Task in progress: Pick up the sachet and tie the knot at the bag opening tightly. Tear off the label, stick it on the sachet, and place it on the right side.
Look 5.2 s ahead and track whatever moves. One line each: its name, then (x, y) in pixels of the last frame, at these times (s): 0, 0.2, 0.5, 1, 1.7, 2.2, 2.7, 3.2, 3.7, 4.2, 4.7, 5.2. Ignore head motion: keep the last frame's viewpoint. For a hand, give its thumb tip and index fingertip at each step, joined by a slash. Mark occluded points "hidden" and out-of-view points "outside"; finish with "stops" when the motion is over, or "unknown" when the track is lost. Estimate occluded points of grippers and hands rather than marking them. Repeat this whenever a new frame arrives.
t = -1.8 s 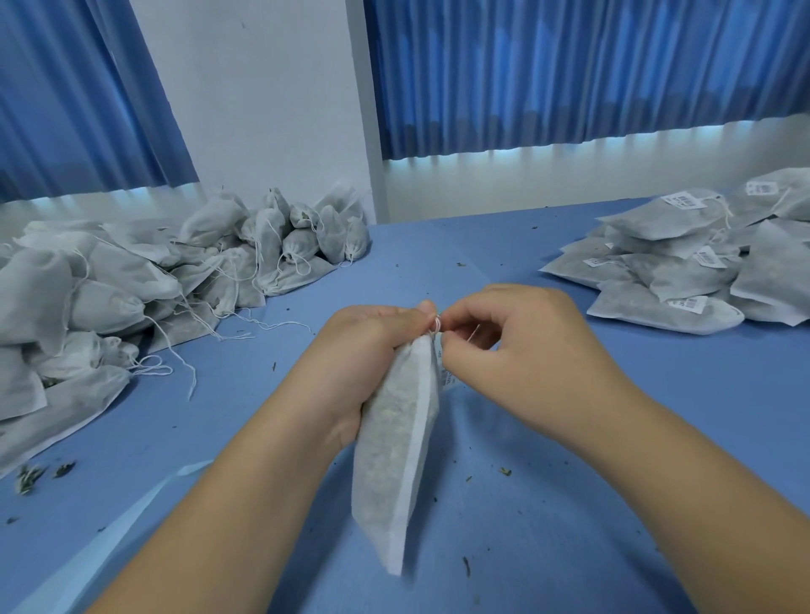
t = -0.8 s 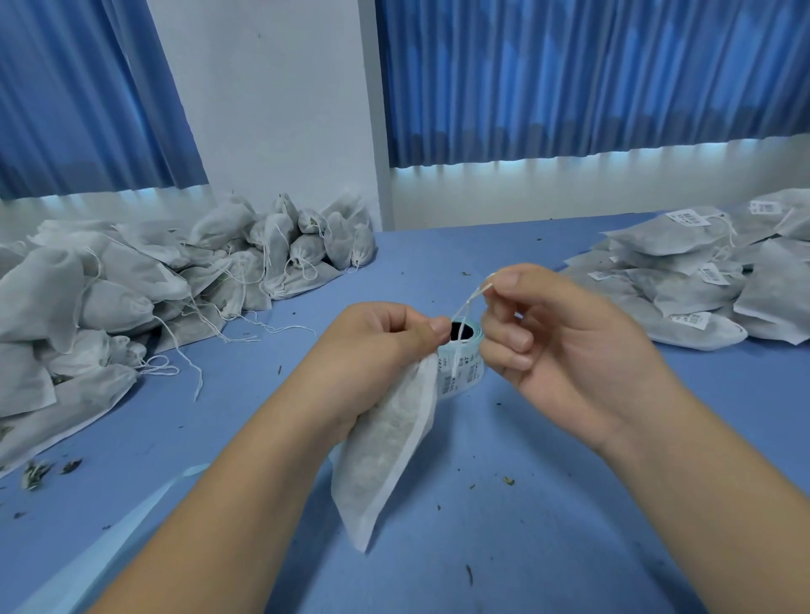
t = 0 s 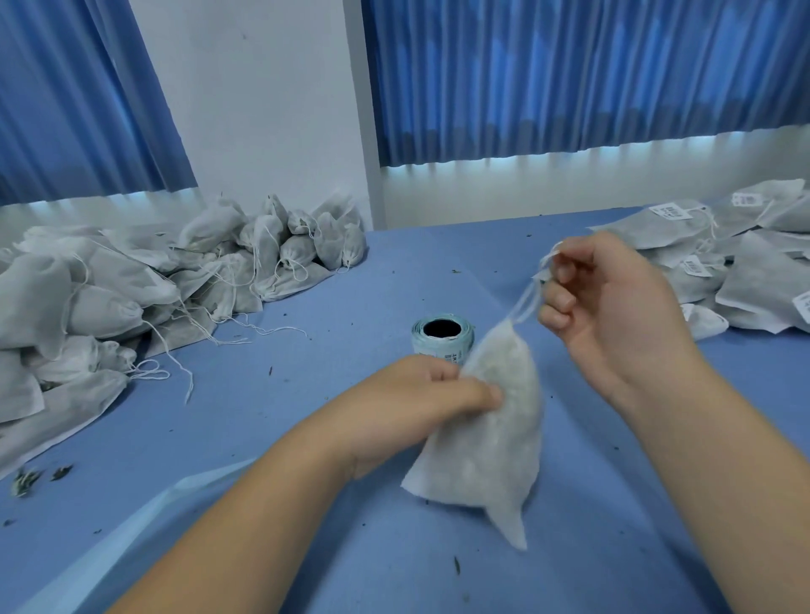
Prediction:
white drawstring sachet: (487, 430) (448, 365) (434, 348) (313, 328) (310, 333) (300, 336) (292, 318) (331, 347) (343, 380) (348, 382) (356, 386) (400, 393)
white barcode label: hidden hidden hidden (389, 412) (405, 421) (417, 427) (441, 395) (466, 426) (471, 407) (474, 421) (440, 428) (450, 321)
white barcode label: hidden hidden hidden (418, 398) hidden hidden hidden (458, 386) (443, 395) (461, 397) (411, 413) hidden
left hand: (503, 398)/(506, 422) (458, 329)/(458, 349) (449, 299)/(456, 331) (324, 302)/(318, 283) (324, 333)/(308, 297) (313, 333)/(300, 308) (300, 297)/(295, 289) (338, 320)/(345, 305) (350, 343)/(364, 340) (352, 355)/(395, 362) (373, 365)/(398, 381) (396, 353)/(410, 349)
right hand: (560, 250)/(573, 264) (485, 298)/(485, 308) (452, 331)/(442, 341) (423, 345)/(403, 328) (384, 413)/(373, 431) (427, 423)/(419, 391) (465, 392)/(431, 360) (480, 421)/(445, 388) (494, 404)/(446, 362) (483, 406)/(449, 371) (450, 418)/(404, 359) (476, 331)/(450, 294)

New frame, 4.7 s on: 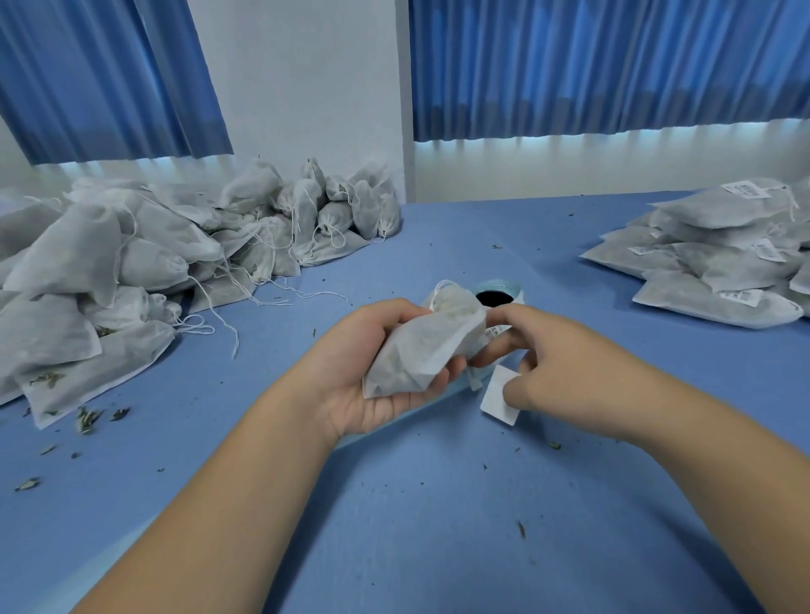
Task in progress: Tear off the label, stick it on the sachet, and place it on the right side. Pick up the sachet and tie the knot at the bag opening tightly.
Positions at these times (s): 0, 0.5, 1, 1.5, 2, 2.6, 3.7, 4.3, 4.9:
white drawstring sachet: (425, 344) (470, 354) (467, 402) (451, 375) (482, 332) (599, 358) outside hidden hidden
white drawstring sachet: (106, 367) (106, 367) (106, 367) (106, 367) (106, 367) (106, 367) (106, 367) (106, 367) (51, 384)
white barcode label: (502, 395) (555, 274) (477, 327) (465, 331) (496, 300) (588, 308) hidden hidden hidden
left hand: (440, 326)/(468, 343) (464, 315)/(479, 312) (484, 357)/(499, 356) (457, 310)/(483, 337) (480, 304)/(481, 302) (629, 322)/(573, 319) (746, 244)/(758, 245) (374, 262)/(381, 266) (146, 358)/(151, 322)
right hand: (509, 387)/(461, 325) (567, 291)/(546, 250) (498, 324)/(478, 325) (500, 350)/(459, 341) (468, 322)/(501, 284) (576, 270)/(596, 329) outside (394, 281)/(378, 268) (313, 334)/(303, 329)

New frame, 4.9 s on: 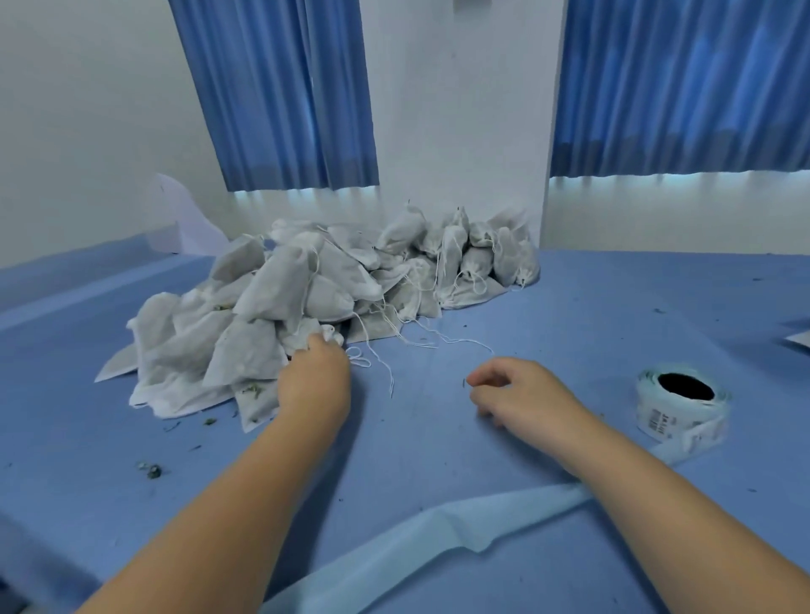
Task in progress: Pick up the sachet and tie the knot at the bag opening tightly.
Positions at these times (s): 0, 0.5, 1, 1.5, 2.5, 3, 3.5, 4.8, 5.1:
white drawstring sachet: (263, 400) (432, 338) outside outside outside outside outside outside outside
left hand: (318, 383)/(323, 351) (420, 298)/(436, 295) (721, 268)/(773, 261) outside outside outside outside outside outside
right hand: (472, 391)/(464, 384) (511, 340)/(508, 295) (755, 278)/(768, 275) outside outside outside outside outside outside

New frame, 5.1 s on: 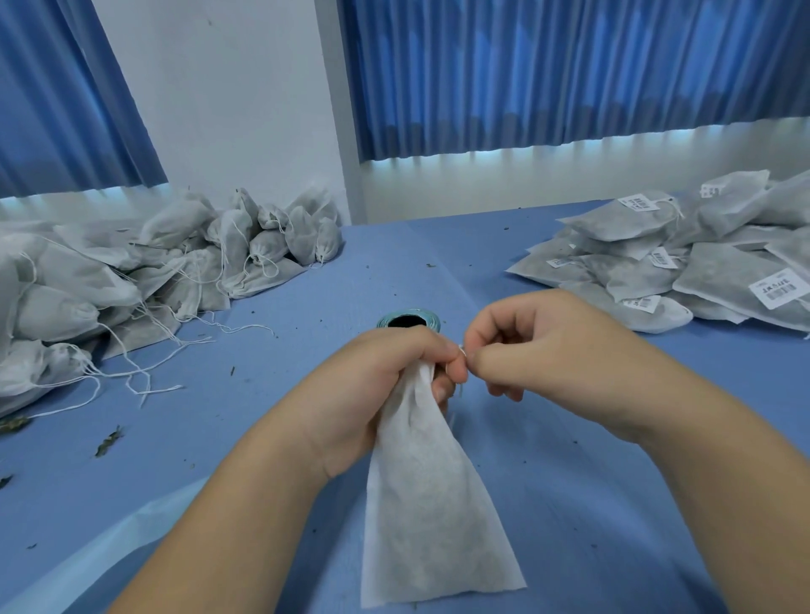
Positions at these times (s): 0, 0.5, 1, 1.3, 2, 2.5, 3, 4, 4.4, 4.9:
white drawstring sachet: (430, 494) (398, 475) (399, 466) (395, 466) (415, 491) (407, 470) (388, 467) (390, 465) (393, 455) (470, 449)
left hand: (457, 358)/(449, 392) (462, 362)/(438, 383) (454, 336)/(430, 365) (448, 331)/(439, 360) (454, 336)/(439, 371) (442, 322)/(443, 355) (438, 323)/(439, 353) (431, 327)/(430, 356) (427, 320)/(427, 347) (499, 411)/(494, 412)
right hand: (473, 369)/(458, 375) (475, 362)/(466, 370) (454, 343)/(461, 328) (458, 346)/(444, 355) (450, 342)/(452, 352) (439, 332)/(432, 350) (487, 305)/(487, 325) (482, 313)/(496, 323) (499, 312)/(514, 324) (578, 256)/(595, 264)

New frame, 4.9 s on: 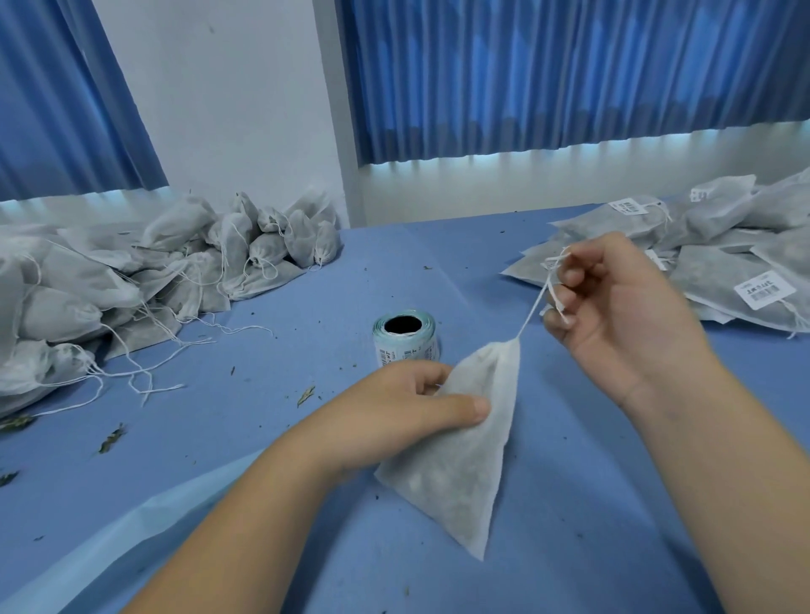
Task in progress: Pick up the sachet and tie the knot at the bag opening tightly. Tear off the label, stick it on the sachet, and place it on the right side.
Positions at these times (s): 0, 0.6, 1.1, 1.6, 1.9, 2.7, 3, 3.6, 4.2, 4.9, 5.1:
white drawstring sachet: (462, 443) (429, 377) (395, 372) (332, 417) (304, 455) (292, 453) (329, 414) (434, 357) (426, 356) (433, 355) (433, 361)
white barcode label: hidden hidden hidden hidden (356, 408) (365, 376) (402, 318) (421, 322) (434, 332) (443, 328) (437, 332)
left hand: (489, 406)/(485, 408) (416, 308)/(426, 354) (390, 336)/(424, 341) (324, 385)/(338, 397) (298, 413)/(303, 440) (287, 422)/(306, 432) (324, 389)/(341, 380) (439, 319)/(438, 330) (436, 331)/(429, 318) (420, 319)/(432, 328) (413, 308)/(429, 338)
right hand: (565, 258)/(580, 266) (431, 363)/(433, 371) (417, 364)/(376, 346) (457, 329)/(432, 327) (428, 375)/(406, 362) (373, 369)/(363, 379) (412, 325)/(419, 321) (432, 335)/(420, 323) (427, 331)/(426, 332) (420, 328)/(452, 304) (416, 335)/(427, 346)

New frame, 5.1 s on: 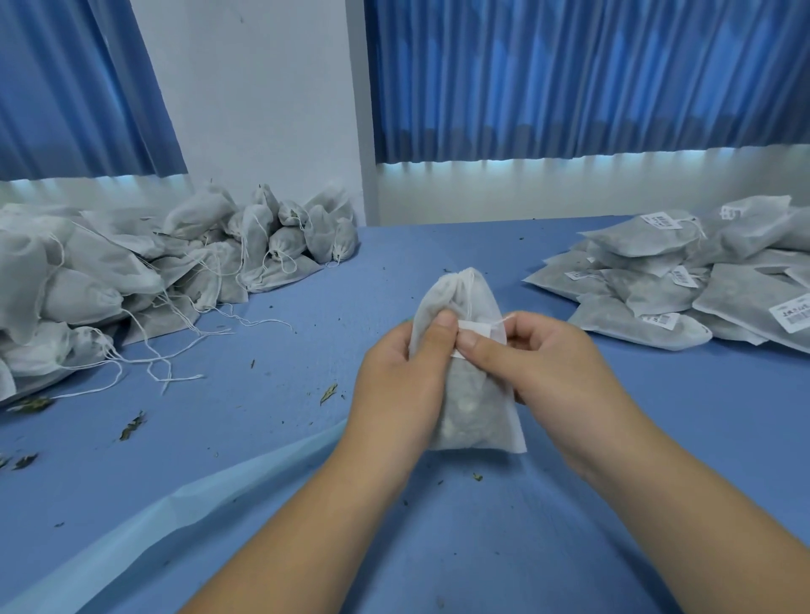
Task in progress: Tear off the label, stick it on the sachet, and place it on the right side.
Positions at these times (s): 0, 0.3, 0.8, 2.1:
white drawstring sachet: (470, 367) (467, 381) (468, 400) outside
white barcode label: (478, 338) (474, 352) (473, 354) outside
left hand: (451, 312)/(465, 343) (469, 316)/(454, 359) (450, 307)/(455, 368) outside
right hand: (455, 340)/(464, 352) (461, 338)/(452, 360) (453, 358)/(431, 362) outside

